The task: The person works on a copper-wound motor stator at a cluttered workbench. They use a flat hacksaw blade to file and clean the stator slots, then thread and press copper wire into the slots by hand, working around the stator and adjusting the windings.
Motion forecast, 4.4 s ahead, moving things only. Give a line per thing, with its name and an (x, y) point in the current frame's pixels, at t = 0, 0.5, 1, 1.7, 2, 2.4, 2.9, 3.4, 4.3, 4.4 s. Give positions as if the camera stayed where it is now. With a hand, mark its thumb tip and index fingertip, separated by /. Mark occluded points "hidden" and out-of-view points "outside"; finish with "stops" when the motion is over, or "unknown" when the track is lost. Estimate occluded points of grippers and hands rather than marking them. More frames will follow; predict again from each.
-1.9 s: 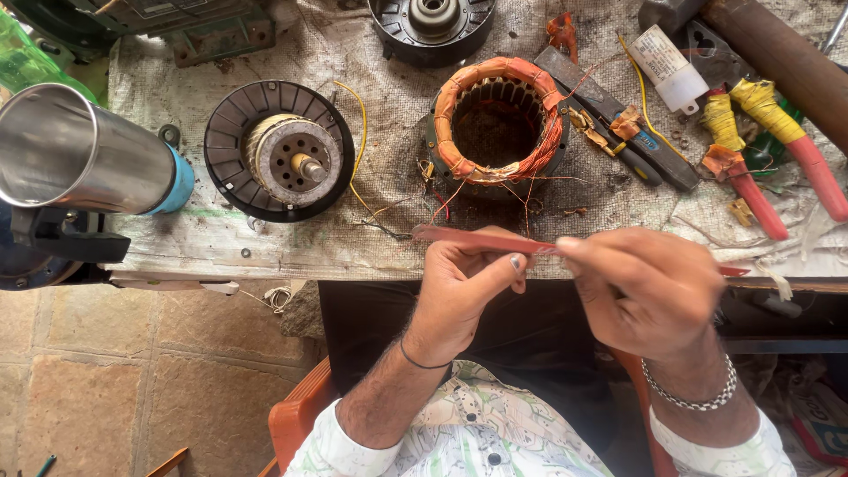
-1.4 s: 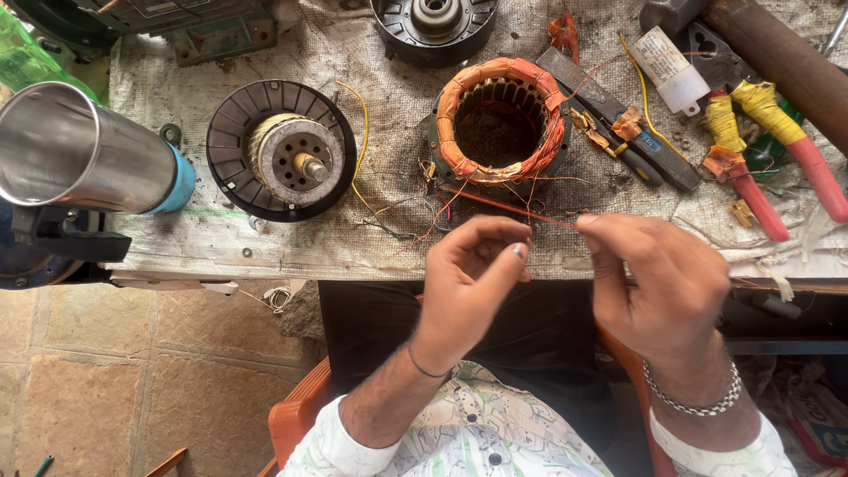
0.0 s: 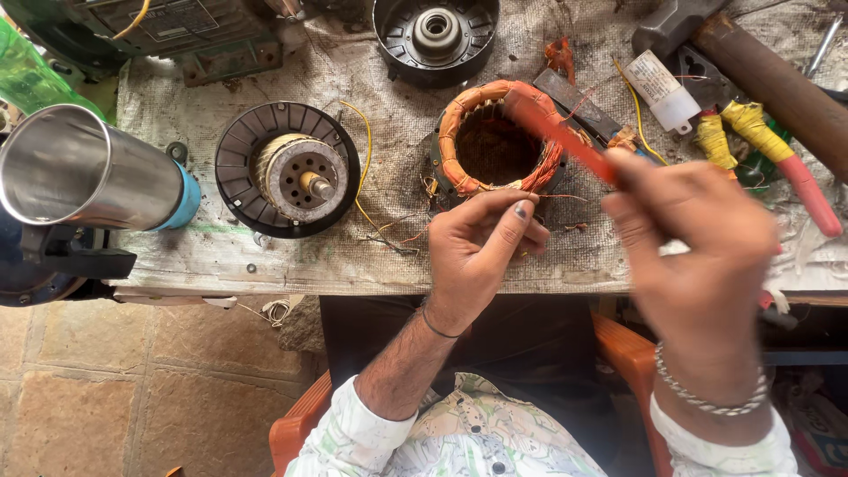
red hacksaw blade: (586, 154) (591, 169) (530, 174) (557, 168) (540, 186) (547, 165) (557, 161) (553, 174) (528, 163) (522, 170)
left hand: (522, 210)/(535, 198) (542, 195)/(538, 160) (519, 185)/(476, 121) (522, 196)/(476, 130) (520, 199)/(478, 132) (516, 201)/(480, 140) (521, 206)/(498, 148) (532, 193)/(497, 121) (523, 189)/(475, 113) (521, 190)/(477, 112)
right hand: (605, 196)/(618, 149) (585, 186)/(614, 156) (560, 194)/(555, 174) (581, 194)/(581, 176) (570, 206)/(569, 189) (571, 186)/(578, 169) (572, 185)/(584, 169) (577, 201)/(588, 182) (569, 202)/(559, 178) (561, 201)/(554, 177)

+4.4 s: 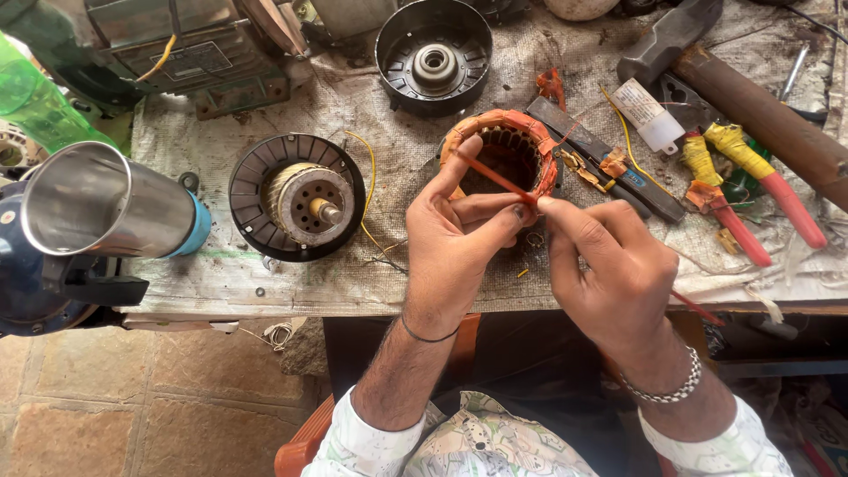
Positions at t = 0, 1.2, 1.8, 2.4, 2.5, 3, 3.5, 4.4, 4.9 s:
red hacksaw blade: (518, 191) (515, 189) (523, 180) (546, 173) (528, 194) (526, 191) (523, 187) (534, 170) (531, 185)
left hand: (518, 210)/(473, 137) (516, 206)/(485, 149) (521, 208)/(482, 141) (520, 209)/(484, 153) (520, 208)/(484, 155) (520, 208)/(485, 164) (517, 207)/(482, 169) (516, 208)/(482, 178) (520, 208)/(485, 182)
right hand: (557, 219)/(549, 197) (553, 218)/(544, 198) (558, 213)/(555, 195) (575, 202)/(571, 180) (564, 218)/(556, 199) (563, 215)/(557, 192) (561, 214)/(556, 193) (560, 195)/(559, 172) (559, 208)/(562, 185)

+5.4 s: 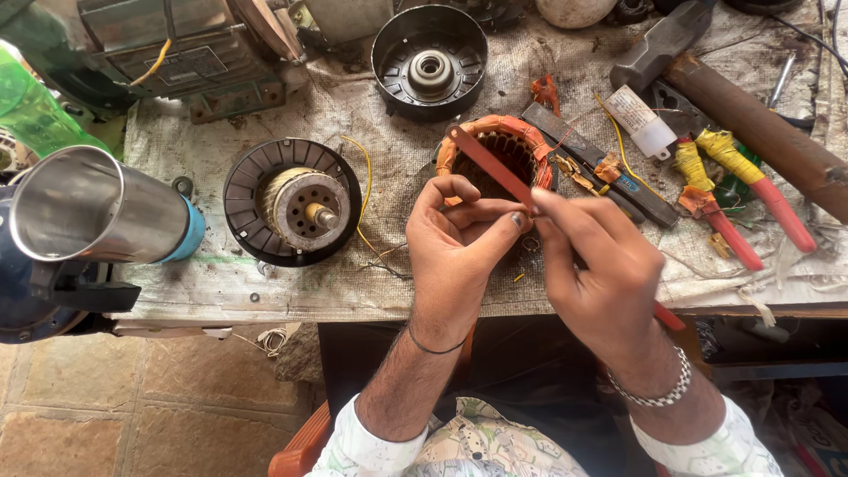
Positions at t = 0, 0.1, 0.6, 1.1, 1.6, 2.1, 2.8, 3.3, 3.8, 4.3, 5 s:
red hacksaw blade: (518, 188) (529, 176) (527, 179) (517, 192) (516, 196) (518, 197) (522, 198) (522, 197) (525, 197) (522, 197) (541, 177)
right hand: (545, 213)/(543, 187) (551, 205)/(550, 177) (549, 210)/(550, 184) (545, 215)/(546, 197) (547, 226)/(547, 207) (546, 223)/(546, 205) (546, 221)/(549, 204) (546, 220)/(552, 203) (548, 220)/(552, 202) (547, 221)/(549, 204) (561, 200)/(562, 186)

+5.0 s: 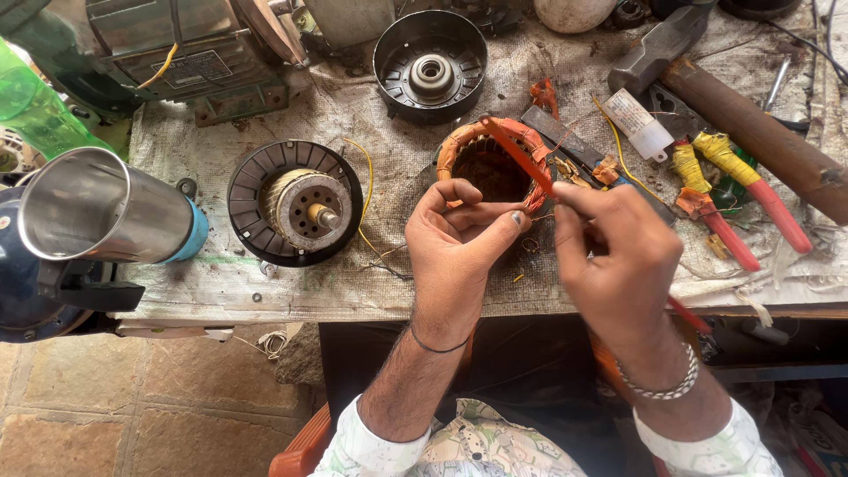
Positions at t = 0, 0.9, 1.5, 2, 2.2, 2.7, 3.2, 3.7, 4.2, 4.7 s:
red hacksaw blade: (541, 179) (531, 188) (517, 195) (521, 189) (531, 192) (528, 187) (520, 188) (513, 193) stops
left hand: (513, 213)/(478, 192) (509, 215)/(479, 193) (512, 221)/(482, 197) (522, 228)/(499, 180) (523, 224)/(499, 172) (518, 220)/(492, 160) stops
right hand: (560, 202)/(562, 188) (552, 212)/(556, 190) (543, 222)/(545, 196) (547, 215)/(548, 190) (556, 216)/(561, 193) (555, 214)/(554, 191) (549, 217)/(544, 195) (551, 220)/(543, 197) stops

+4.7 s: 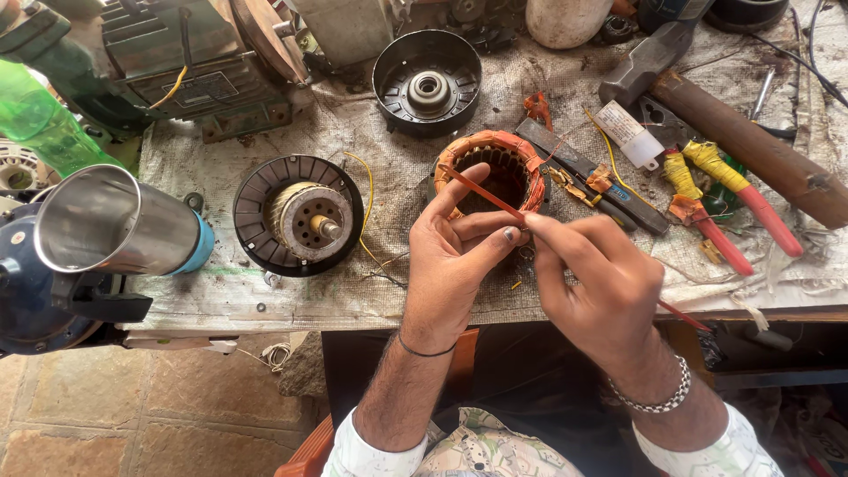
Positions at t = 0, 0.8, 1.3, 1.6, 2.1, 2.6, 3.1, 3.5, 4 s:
red hacksaw blade: (507, 208) (507, 211) (528, 194) (522, 197) (509, 207) (493, 230) (529, 209) (511, 232) (495, 250)
left hand: (513, 230)/(487, 167) (511, 232)/(487, 166) (513, 230)/(487, 169) (510, 229)/(483, 170) (509, 228)/(484, 169) (511, 227)/(482, 170) (516, 242)/(471, 178) (522, 256)/(502, 243) (518, 275)/(517, 268)
right hand: (543, 233)/(537, 212) (541, 233)/(535, 213) (555, 217)/(553, 196) (550, 218)/(547, 198) (546, 230)/(537, 210) (539, 250)/(525, 233) (557, 231)/(559, 213) (535, 258)/(535, 231) (522, 267)/(517, 238)

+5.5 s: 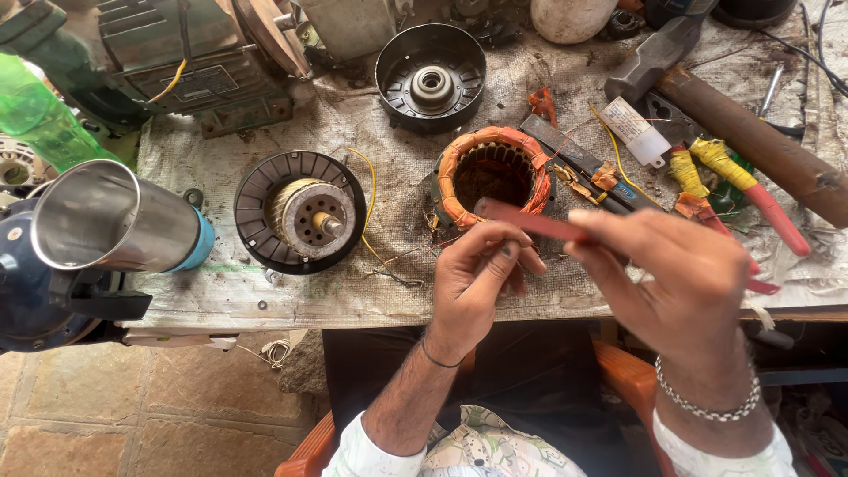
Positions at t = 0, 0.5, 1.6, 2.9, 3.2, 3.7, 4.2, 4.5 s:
red hacksaw blade: (556, 229) (501, 242) (528, 283) (526, 254) (531, 255) (522, 235) (505, 244) (513, 245)
left hand: (512, 247)/(526, 245) (517, 249)/(534, 229) (519, 246)/(529, 246) (525, 246)/(533, 252) stops
right hand: (569, 240)/(577, 208) (538, 256)/(514, 223) (551, 291)/(548, 267) (547, 267)/(542, 238) (556, 269)/(549, 238) (560, 257)/(534, 218) (540, 265)/(514, 229) (532, 265)/(518, 228)

